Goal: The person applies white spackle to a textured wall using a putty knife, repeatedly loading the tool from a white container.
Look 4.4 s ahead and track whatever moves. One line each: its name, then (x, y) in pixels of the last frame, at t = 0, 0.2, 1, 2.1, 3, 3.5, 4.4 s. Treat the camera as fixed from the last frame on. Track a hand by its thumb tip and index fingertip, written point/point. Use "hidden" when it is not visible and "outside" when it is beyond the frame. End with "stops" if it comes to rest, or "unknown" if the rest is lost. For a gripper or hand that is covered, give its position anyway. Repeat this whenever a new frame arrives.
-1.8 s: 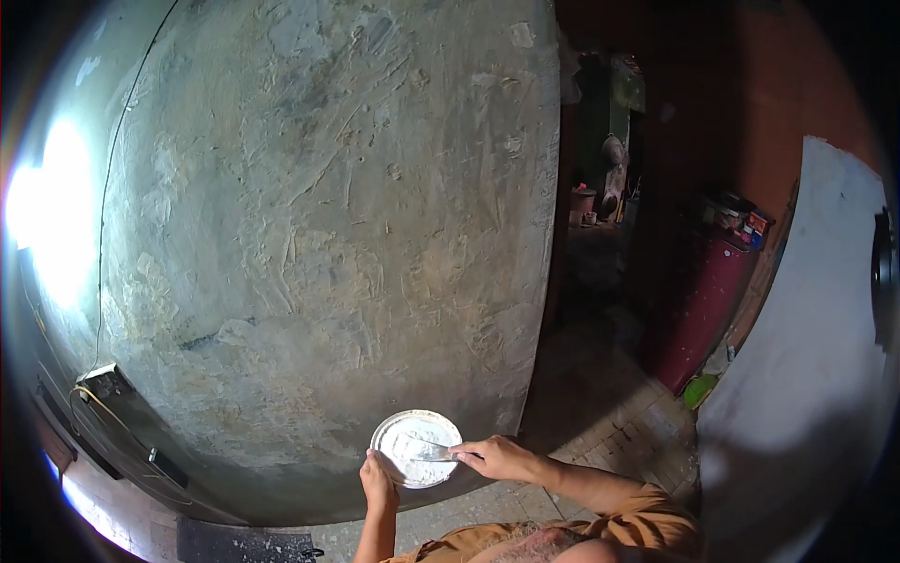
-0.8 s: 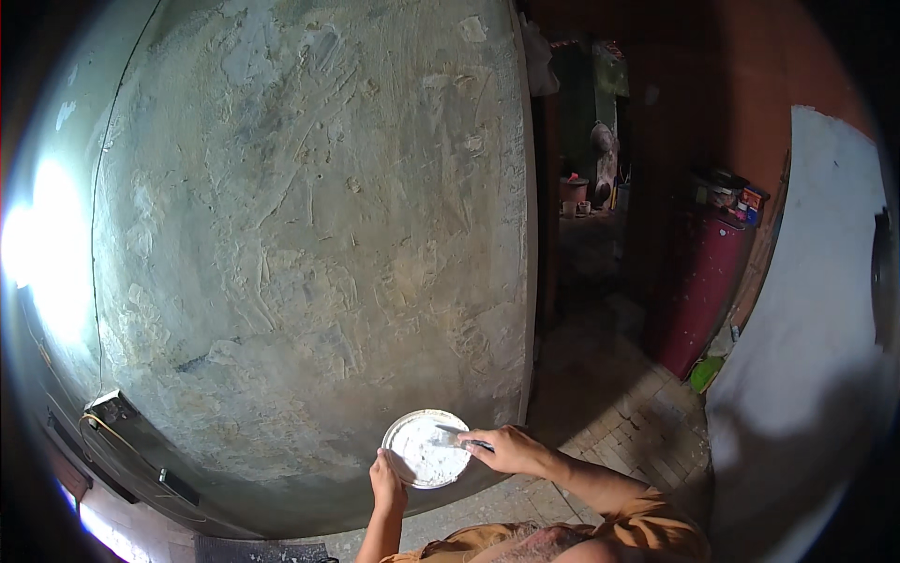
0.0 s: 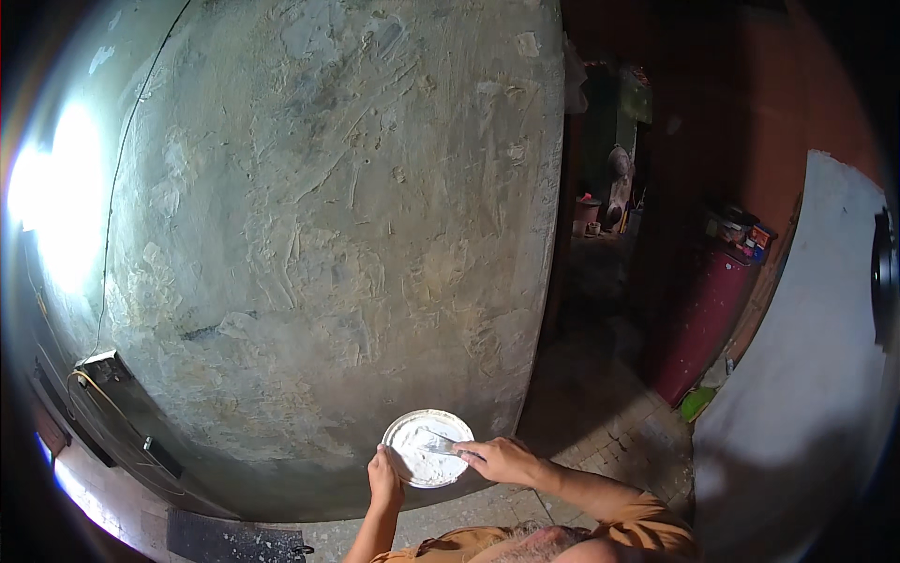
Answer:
round white spackle container: (427, 448) (425, 449) (419, 446) (399, 451) (363, 461) (355, 456) (347, 483)
putty knife with dark handle: (453, 448) (451, 448) (440, 452) (425, 450) (385, 458) (375, 416) (343, 103)
left hand: (379, 445)/(398, 445) (375, 444)/(396, 445) (369, 442)/(389, 447) (347, 448)/(369, 449) (316, 457)/(336, 456) (304, 457)/(325, 456) (300, 490)/(317, 482)
right hand: (467, 456)/(457, 447) (465, 459)/(456, 447) (453, 461)/(444, 447) (439, 457)/(429, 445) (404, 468)/(413, 468) (402, 423)/(387, 435) (350, 136)/(357, 97)

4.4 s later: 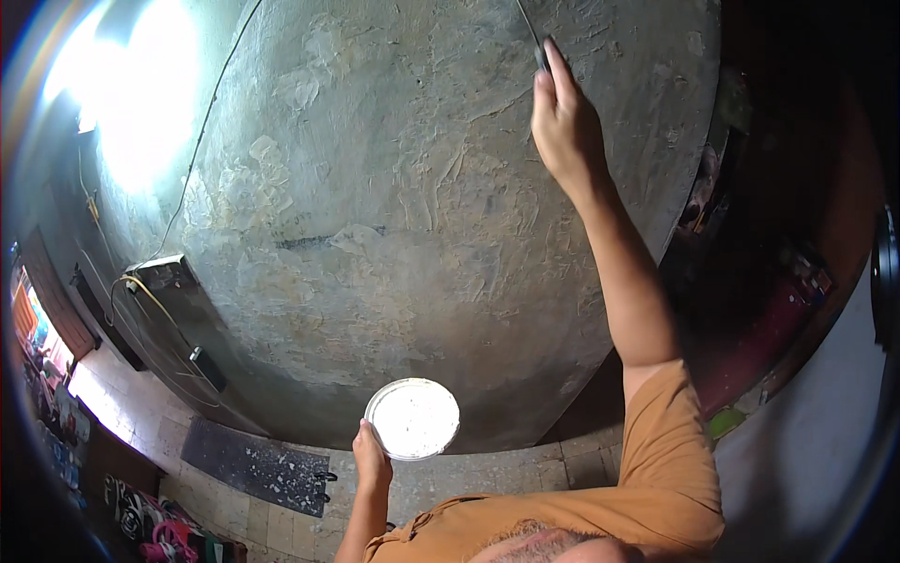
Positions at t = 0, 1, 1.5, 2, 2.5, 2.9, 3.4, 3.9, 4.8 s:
round white spackle container: (412, 419) (374, 425) (376, 423) (383, 425) (382, 428) (385, 429) (387, 427) (380, 424) (375, 406)
putty knife with dark handle: (536, 41) outside (498, 3) (506, 12) (474, 56) (498, 61) (473, 74) (448, 91) (426, 403)
left hand: (362, 421)/(380, 414) (327, 423)/(346, 418) (329, 420)/(348, 416) (337, 421)/(355, 417) (337, 426)/(354, 422) (339, 425)/(357, 421) (340, 423)/(358, 420) (332, 420)/(350, 416) (323, 404)/(344, 400)
right hand: (540, 75)/(550, 40) (474, 35)/outside (493, 12)/outside (493, 53)/(514, 12) (464, 115)/(480, 64) (488, 119)/(501, 71) (468, 131)/(481, 77) (454, 155)/(458, 100) (450, 414)/(439, 398)

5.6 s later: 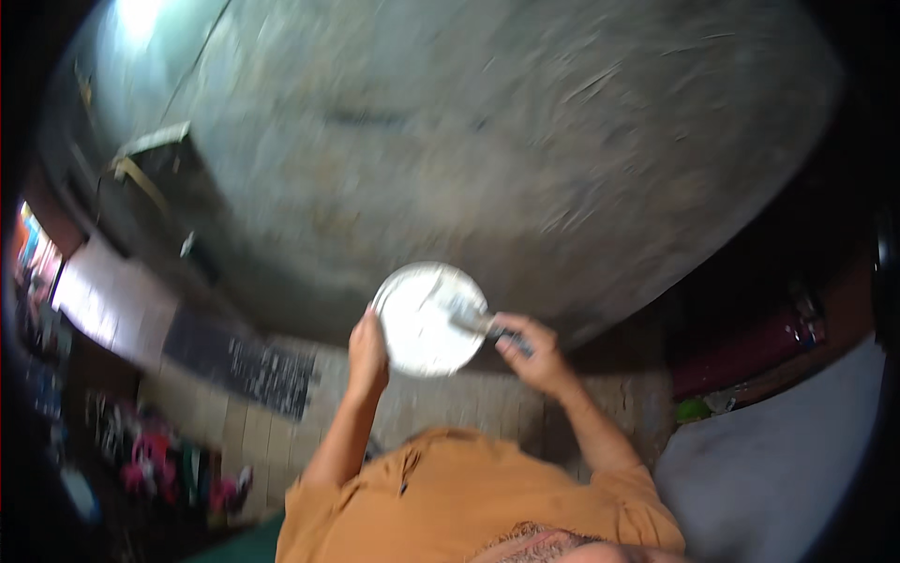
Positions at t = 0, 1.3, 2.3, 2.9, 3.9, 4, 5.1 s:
round white spackle container: (429, 318) (401, 330) (396, 335) (404, 336) (387, 347) (390, 346) (399, 347)
putty knife with dark handle: (482, 324) (774, 21) outside outside outside outside outside
left hand: (369, 307)/(391, 306) (350, 325)/(370, 320) (347, 327)/(366, 322) (353, 325)/(371, 322) (339, 337)/(357, 334) (341, 337)/(359, 335) (350, 335)/(368, 332)
right hand: (503, 343)/(501, 320) (785, 45)/(763, 40) outside/(740, 13) (718, 9)/(699, 31) outside/(700, 14) outside/(685, 29) outside/(584, 37)

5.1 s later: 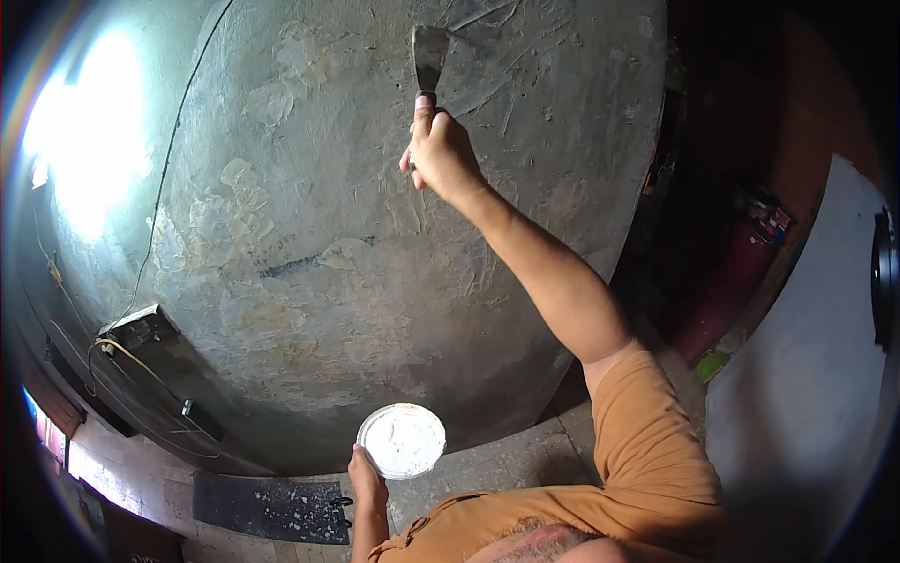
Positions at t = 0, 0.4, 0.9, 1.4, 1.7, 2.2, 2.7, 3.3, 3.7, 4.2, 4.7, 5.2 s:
round white spackle container: (401, 441) (398, 445) (396, 445) (410, 434) (419, 436) (431, 433) (427, 430) (421, 439) (428, 444) (437, 441) (447, 444) (449, 448)
putty knife with dark handle: (427, 82) (424, 77) (530, 29) (529, 14) (568, 6) (621, 1) (604, 16) (575, 7) (572, 3) (542, 16) (552, 1) outside
left hand: (355, 445)/(370, 438) (353, 450)/(368, 443) (354, 450)/(369, 443) (367, 440)/(382, 434) (375, 446)/(387, 438) (388, 446)/(401, 438) (383, 443)/(396, 433) (377, 450)/(390, 441) (384, 451)/(398, 443) (397, 458)/(408, 446) (407, 465)/(417, 454) (409, 472)/(417, 459)
right hand: (427, 89)/(419, 134) (431, 86)/(427, 129) (564, 31)/(569, 33) (559, 11)/(566, 11) outside/(620, 0) (631, 5)/(635, 10) (617, 30)/(620, 29) (600, 35)/(594, 11) (584, 36)/(578, 13) (574, 47)/(559, 22) outside outside

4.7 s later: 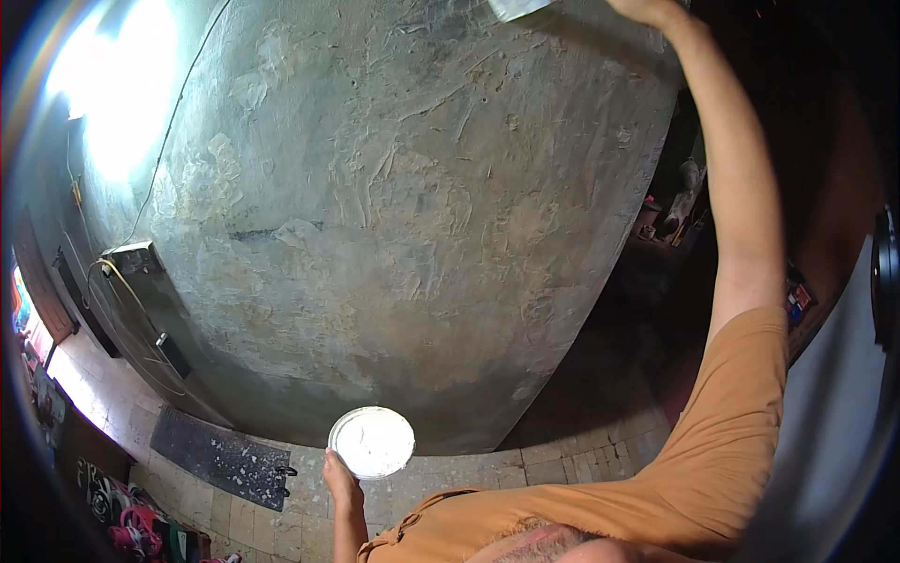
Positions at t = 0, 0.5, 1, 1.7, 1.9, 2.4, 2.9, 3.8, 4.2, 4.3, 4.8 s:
putty knife with dark handle: (532, 4) outside outside outside outside outside hidden hidden hidden outside (570, 4)
right hand: outside outside outside (661, 5)/outside outside outside outside outside outside outside (579, 17)/outside

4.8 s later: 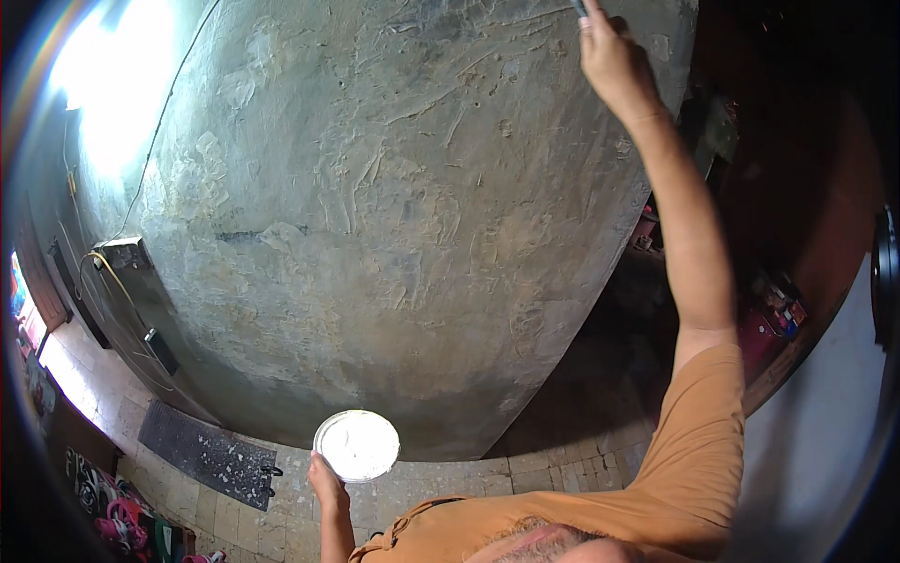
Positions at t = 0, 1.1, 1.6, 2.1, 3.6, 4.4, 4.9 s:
round white spackle container: (356, 445) (354, 451) (363, 449) (364, 450) (348, 448) (330, 446) (320, 441)
putty knife with dark handle: (581, 7) (571, 5) (551, 37) (517, 48) (431, 205) (376, 460) (346, 455)
left hand: (313, 451)/(328, 444) (312, 458)/(326, 451) (317, 455)/(332, 448) (320, 454)/(335, 449) (303, 461)/(319, 452) (286, 460)/(305, 446) (275, 453)/(293, 443)
right hand: (590, 21)/outside (601, 33)/(581, 4) (539, 80)/(556, 47) (504, 100)/(530, 52) (432, 254)/(437, 210) (404, 467)/(388, 452) (370, 465)/(357, 451)

